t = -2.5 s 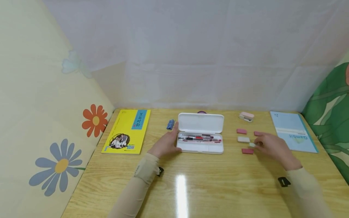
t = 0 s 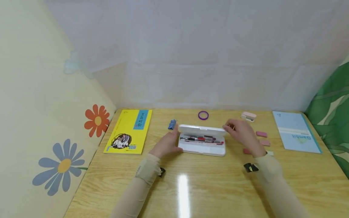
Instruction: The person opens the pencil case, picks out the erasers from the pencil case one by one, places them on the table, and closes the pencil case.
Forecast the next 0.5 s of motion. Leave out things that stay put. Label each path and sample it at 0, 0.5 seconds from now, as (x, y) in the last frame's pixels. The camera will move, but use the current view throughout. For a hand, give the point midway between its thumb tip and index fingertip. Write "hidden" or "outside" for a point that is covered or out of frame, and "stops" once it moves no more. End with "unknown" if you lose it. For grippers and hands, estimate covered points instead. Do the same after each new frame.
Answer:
right hand: (212, 128) (209, 141)

